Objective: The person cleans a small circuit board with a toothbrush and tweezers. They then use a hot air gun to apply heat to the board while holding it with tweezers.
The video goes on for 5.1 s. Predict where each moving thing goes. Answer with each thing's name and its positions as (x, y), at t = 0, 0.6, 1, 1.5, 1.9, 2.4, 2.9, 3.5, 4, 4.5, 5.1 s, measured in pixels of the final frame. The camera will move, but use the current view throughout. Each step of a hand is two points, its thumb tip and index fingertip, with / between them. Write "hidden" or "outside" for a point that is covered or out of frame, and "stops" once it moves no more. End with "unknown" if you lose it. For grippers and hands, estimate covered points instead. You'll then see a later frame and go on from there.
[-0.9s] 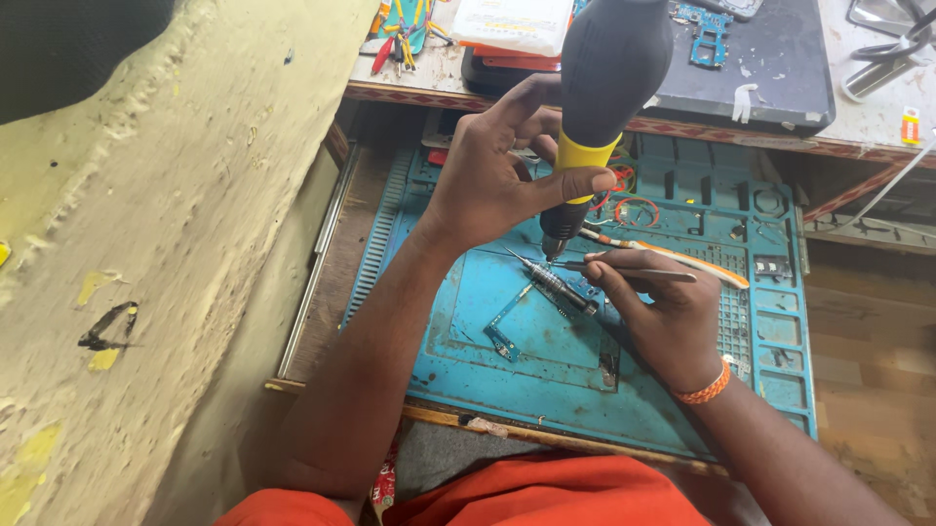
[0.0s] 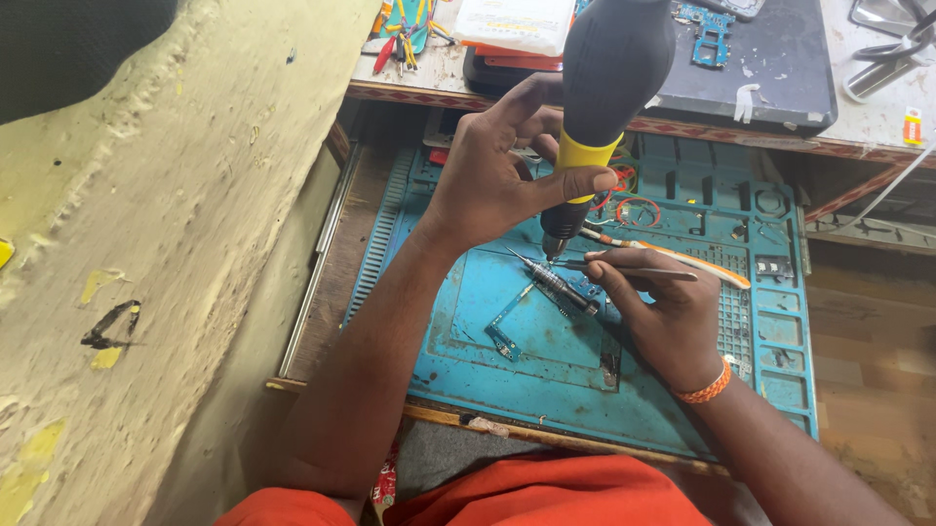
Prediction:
black and yellow hot air gun: (598, 114) (587, 106) (570, 95) (553, 94) (555, 97) (557, 99) (560, 98) (561, 96) stops
metal tweezers: (627, 272) (632, 267) (647, 259) (649, 254) (647, 252) (645, 253) (645, 252) (668, 240) (714, 237) (705, 279) (716, 283)
left hand: (609, 185)/(588, 90) (595, 173)/(575, 81) (573, 152)/(554, 74) (559, 140)/(539, 66) (562, 144)/(542, 70) (562, 148)/(544, 72) (565, 148)/(545, 68) stops
right hand: (595, 270)/(598, 259) (599, 266)/(604, 253) (615, 254)/(616, 244) (618, 247)/(619, 240) (615, 247)/(619, 238) (615, 248)/(617, 238) (616, 248)/(618, 238) (646, 230)/(640, 227) (757, 233)/(735, 241) (751, 264)/(724, 277) (761, 267)/(736, 282)

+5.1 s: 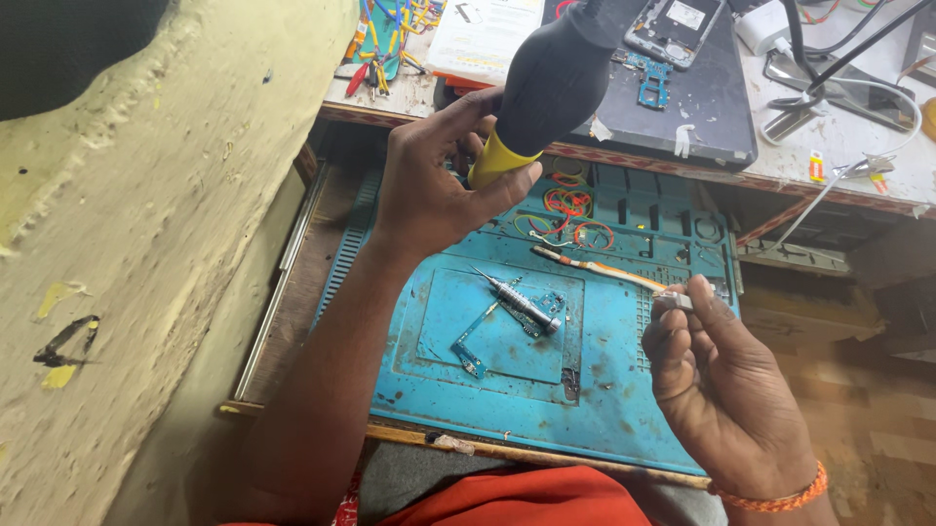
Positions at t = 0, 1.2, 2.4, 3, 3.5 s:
metal tweezers: (674, 300) (652, 275) (600, 273) (593, 285) (610, 280)
left hand: (535, 172)/(522, 95) (532, 170)/(516, 91) (534, 177)/(513, 95) (535, 173)/(512, 89) (554, 180)/(529, 121)
right hand: (713, 285)/(691, 298) (675, 267)/(660, 271) (574, 267)/(579, 258) (563, 282)/(568, 269) (580, 272)/(583, 261)

